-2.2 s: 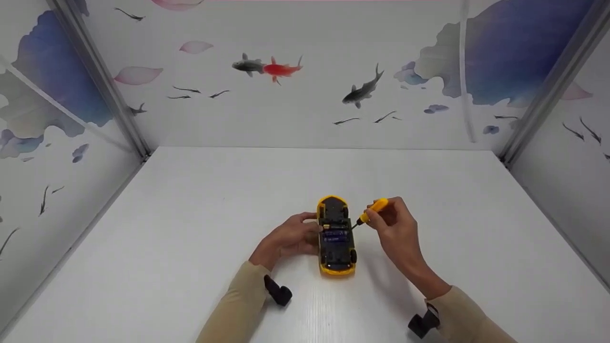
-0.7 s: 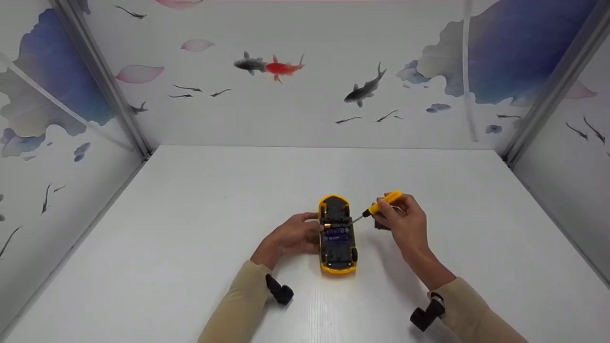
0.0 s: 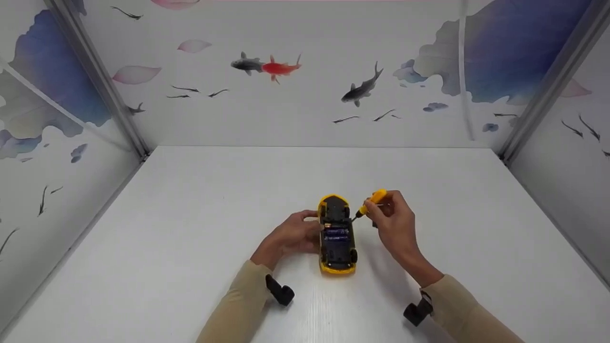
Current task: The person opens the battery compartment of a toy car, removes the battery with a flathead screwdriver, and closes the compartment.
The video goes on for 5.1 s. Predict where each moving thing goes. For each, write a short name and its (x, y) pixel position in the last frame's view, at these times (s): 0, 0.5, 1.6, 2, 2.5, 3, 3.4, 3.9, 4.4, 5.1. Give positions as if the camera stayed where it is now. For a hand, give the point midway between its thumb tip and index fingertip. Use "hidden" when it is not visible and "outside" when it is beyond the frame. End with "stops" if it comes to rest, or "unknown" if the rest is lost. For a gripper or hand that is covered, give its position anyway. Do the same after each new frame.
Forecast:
yellow-handled screwdriver: (369, 204) (370, 206) (381, 204) (394, 201) (413, 202) (426, 209) (430, 214) (433, 220) stops
right hand: (372, 201) (377, 199) (394, 193) (404, 187) (422, 188) (431, 192) (433, 199) (436, 209) (434, 206) (413, 198)

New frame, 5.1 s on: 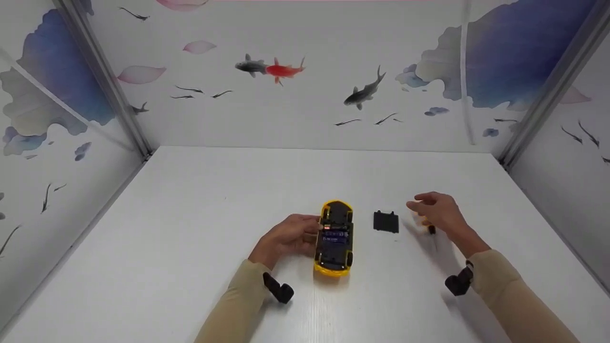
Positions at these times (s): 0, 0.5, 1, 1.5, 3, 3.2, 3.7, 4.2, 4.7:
yellow toy car: (335, 239) (337, 242) (339, 247) (337, 249) (357, 214) (357, 214) (355, 216) (355, 222) (354, 224)
black and gold battery: (335, 228) (339, 230) (343, 236) (341, 238) (362, 210) (362, 210) (360, 213) (360, 219) (359, 221)
dark blue battery: (335, 233) (338, 237) (341, 243) (338, 246) (355, 212) (356, 212) (353, 214) (354, 221) (353, 223)
dark blue battery: (335, 240) (337, 243) (339, 249) (335, 252) (349, 214) (350, 213) (348, 215) (347, 222) (346, 223)
left hand: (329, 225) (333, 225) (336, 230) (336, 232) (325, 204) (328, 206) (326, 212) (328, 216) (326, 217)
right hand: (414, 201) (373, 206) (359, 210) (358, 214) (395, 201) (396, 201) (393, 207) (393, 216) (386, 212)

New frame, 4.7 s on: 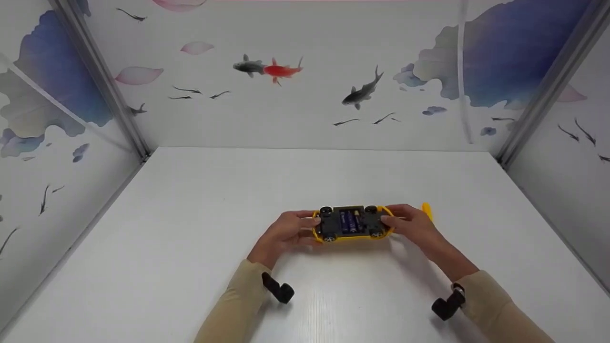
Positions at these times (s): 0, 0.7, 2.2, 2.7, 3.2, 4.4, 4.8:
right hand: (385, 212) (361, 224) (358, 228) (359, 229) (358, 223) (364, 216) (362, 219)

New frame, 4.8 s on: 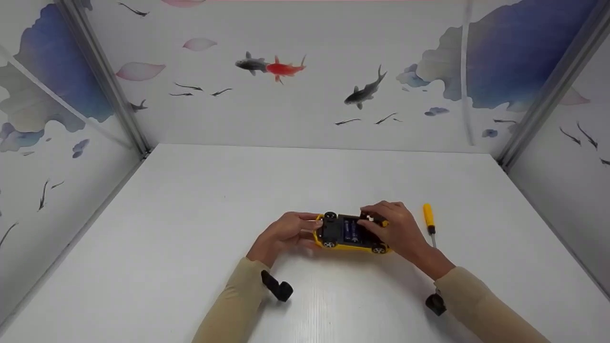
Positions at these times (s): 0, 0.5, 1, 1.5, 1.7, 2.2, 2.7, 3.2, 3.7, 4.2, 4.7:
black and gold battery: hidden hidden (374, 210) (398, 216) (403, 223) (402, 235) stops
dark blue battery: (354, 231) (354, 229) (349, 226) (345, 229) (344, 230) (343, 231) stops
right hand: (363, 219) (366, 217) (379, 205) (401, 208) (406, 216) (404, 230) (403, 230) (400, 217) (367, 227) (347, 237) (346, 238)

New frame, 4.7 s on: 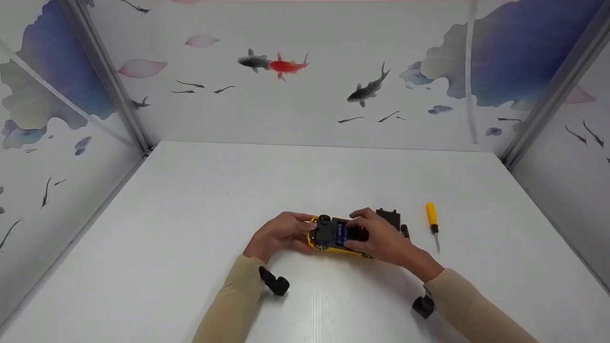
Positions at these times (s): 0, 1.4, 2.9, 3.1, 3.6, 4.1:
dark blue battery: (345, 234) (347, 239) (410, 226) (414, 229) (414, 233) (416, 236)
right hand: (348, 236) (349, 245) (410, 228) (413, 231) stops

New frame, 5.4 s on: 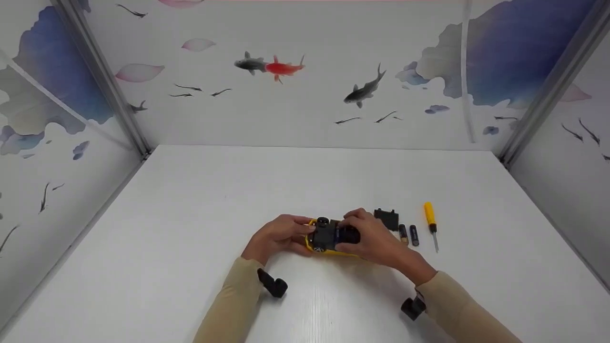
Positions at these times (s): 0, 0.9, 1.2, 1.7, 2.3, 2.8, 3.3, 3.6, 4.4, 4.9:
yellow toy car: (343, 238) (343, 238) (343, 238) (345, 238) (346, 239) (346, 239) (345, 239) (346, 239) (347, 222) (340, 203)
dark blue battery: (337, 235) (338, 234) (339, 233) (358, 228) (403, 218) (421, 222) (424, 231) stops
left hand: (321, 227) (322, 227) (321, 227) (321, 227) (321, 227) (321, 227) (321, 227) (321, 228) (319, 214) (314, 202)
right hand: (342, 238) (341, 237) (343, 234) (360, 230) (404, 218) (422, 222) (423, 231) (422, 235) (403, 214) (374, 213)

